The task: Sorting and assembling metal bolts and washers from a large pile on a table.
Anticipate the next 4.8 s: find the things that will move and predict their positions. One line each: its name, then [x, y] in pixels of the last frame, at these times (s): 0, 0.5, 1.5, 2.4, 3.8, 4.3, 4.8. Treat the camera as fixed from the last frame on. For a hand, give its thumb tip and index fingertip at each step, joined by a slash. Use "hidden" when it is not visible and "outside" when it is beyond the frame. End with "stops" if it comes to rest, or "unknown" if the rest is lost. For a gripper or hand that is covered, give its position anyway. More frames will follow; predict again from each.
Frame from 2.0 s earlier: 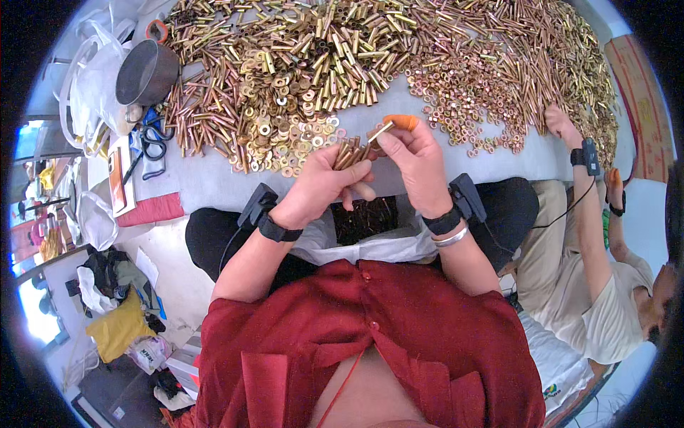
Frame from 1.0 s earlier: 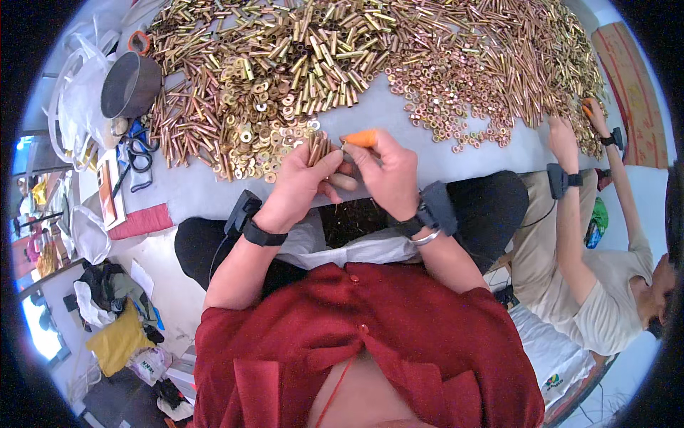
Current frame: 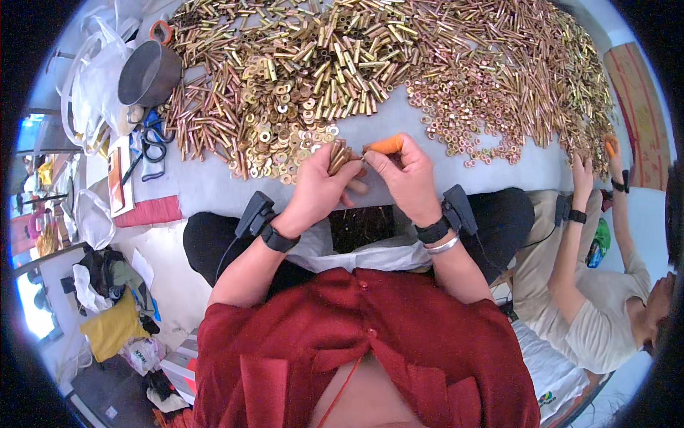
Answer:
bunch of metal bolts: [339, 157] [345, 161] [331, 151] [333, 151] [333, 125] [340, 136] [344, 141]
left hand: [357, 163]/[355, 158] [359, 166]/[355, 160] [350, 153]/[353, 149] [352, 158]/[356, 149] [347, 128]/[341, 130] [357, 139]/[359, 136] [364, 145]/[364, 144]
right hand: [370, 155]/[373, 153] [371, 159]/[379, 152] [431, 132]/[381, 138] [386, 132]/[382, 119] [376, 154]/[376, 132] [393, 144]/[399, 138] [383, 137]/[384, 136]

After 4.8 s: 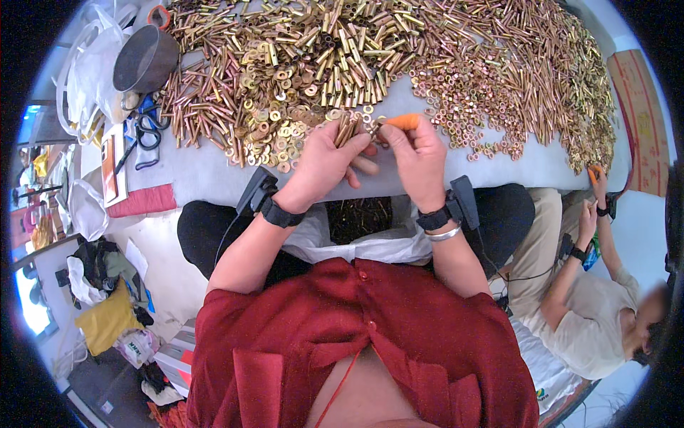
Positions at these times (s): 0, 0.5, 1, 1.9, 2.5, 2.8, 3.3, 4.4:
bunch of metal bolts: [346, 131] [345, 132] [349, 134] [354, 141] [353, 137] [351, 136] [348, 135] [364, 165]
left hand: [367, 135]/[367, 134] [366, 135]/[365, 132] [370, 139]/[367, 135] [372, 146]/[369, 133] [371, 143]/[369, 137] [370, 142]/[369, 134] [368, 138]/[368, 132] [384, 175]/[383, 172]
right hand: [387, 128]/[388, 126] [413, 138]/[424, 126] [408, 130]/[414, 125] [389, 140]/[391, 130] [387, 138]/[394, 125] [389, 136]/[390, 124] [394, 130]/[393, 120] [381, 94]/[390, 86]

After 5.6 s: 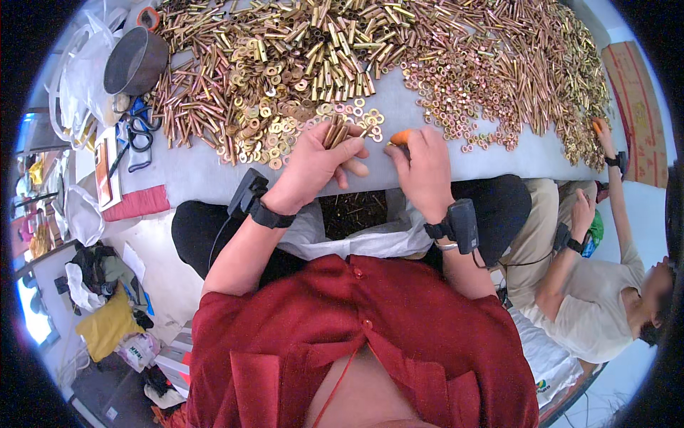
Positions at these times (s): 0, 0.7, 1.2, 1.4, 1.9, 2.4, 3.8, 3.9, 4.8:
right hand: [394, 148]/[400, 140] [372, 150]/[376, 136] [408, 109]/[410, 102] [378, 131]/[373, 118] [373, 134]/[376, 125] [374, 132]/[374, 122] [373, 131]/[370, 112] [372, 131]/[370, 118] [378, 130]/[376, 119]

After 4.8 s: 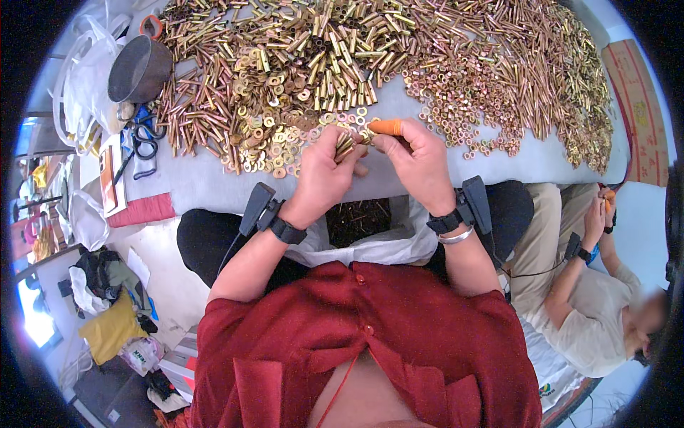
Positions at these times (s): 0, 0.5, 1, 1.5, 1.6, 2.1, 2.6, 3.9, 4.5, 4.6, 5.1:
bunch of metal bolts: [344, 148] [339, 141] [333, 139] [364, 176] [348, 156] [335, 145] [347, 153] [335, 142] [330, 143] [336, 145] [344, 148]
brass-coloured metal sleeve: hidden hidden hidden [373, 89] [369, 89] [386, 115] [386, 143] hidden hidden hidden hidden
left hand: [361, 149]/[355, 143] [361, 143]/[360, 137] [355, 142]/[357, 136] [384, 182]/[391, 177] [369, 163]/[375, 159] [357, 147]/[358, 143] [368, 159]/[373, 153] [353, 144]/[360, 141] [348, 146]/[348, 143] [353, 144]/[352, 140] [359, 151]/[356, 145]
right hand: [381, 138]/[378, 127] [375, 132]/[372, 128] [416, 116]/[366, 127] [371, 100]/[382, 85] [370, 102]/[377, 83] [380, 122]/[386, 113] [384, 151]/[387, 127] [373, 152]/[375, 137] [410, 104]/[418, 101] [407, 113]/[415, 109] [373, 142]/[378, 134]

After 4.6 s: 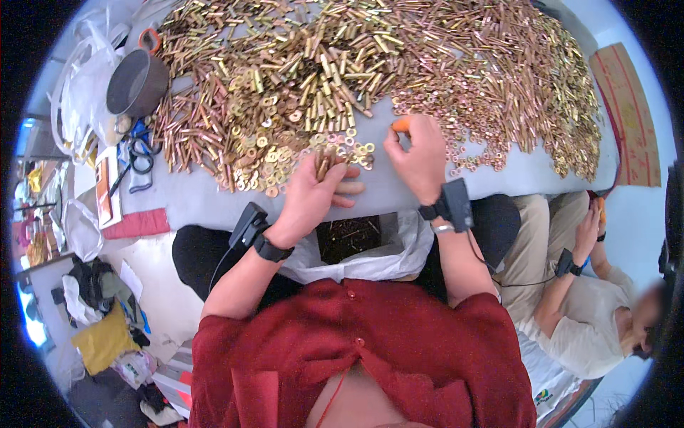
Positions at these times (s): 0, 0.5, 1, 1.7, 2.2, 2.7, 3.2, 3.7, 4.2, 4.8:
brass-coloured metal sleeve: hidden hidden hidden hidden [365, 111] [353, 169] hidden hidden hidden hidden
left hand: [341, 165]/[340, 161] [346, 171]/[343, 166] [346, 165]/[348, 161] [339, 161]/[345, 157] [352, 177]/[352, 170] [348, 177]/[347, 173] [340, 166]/[341, 161] [344, 171]/[346, 168] [343, 168]/[344, 164] [333, 160]/[332, 158]
right hand: [392, 133]/[400, 129] [360, 162]/[365, 154] [360, 157]/[355, 149] [393, 142]/[352, 154] [372, 118]/[374, 105] [378, 164]/[369, 157] [374, 148]/[376, 138] [360, 165]/[360, 158] [361, 172]/[363, 157] [367, 107]/[380, 99]

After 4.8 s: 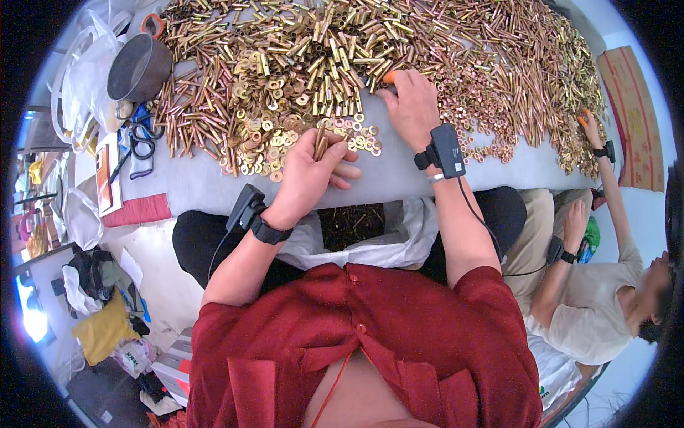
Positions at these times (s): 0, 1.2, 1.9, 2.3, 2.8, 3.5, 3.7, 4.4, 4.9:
bunch of metal bolts: [321, 144] [328, 151] [335, 150] [341, 147] [352, 166] [330, 151] [342, 160] [329, 155] [330, 151]
brass-coloured metal sleeve: hidden hidden hidden hidden hidden [357, 147] [361, 161] hidden hidden
left hand: [343, 145]/[341, 142] [346, 150]/[343, 147] [355, 156]/[355, 151] [361, 148]/[363, 146] [370, 172]/[376, 169] [348, 154]/[357, 151] [358, 167]/[365, 167] [352, 157]/[356, 159] [348, 151]/[349, 150]
right hand: [378, 93]/[391, 85] [363, 145]/[360, 133] [363, 148]/[363, 142] [439, 135]/[390, 141] [391, 122]/[389, 118] [378, 140]/[370, 123] [381, 153]/[370, 141] [407, 138]/[409, 127] [380, 138]/[382, 136]

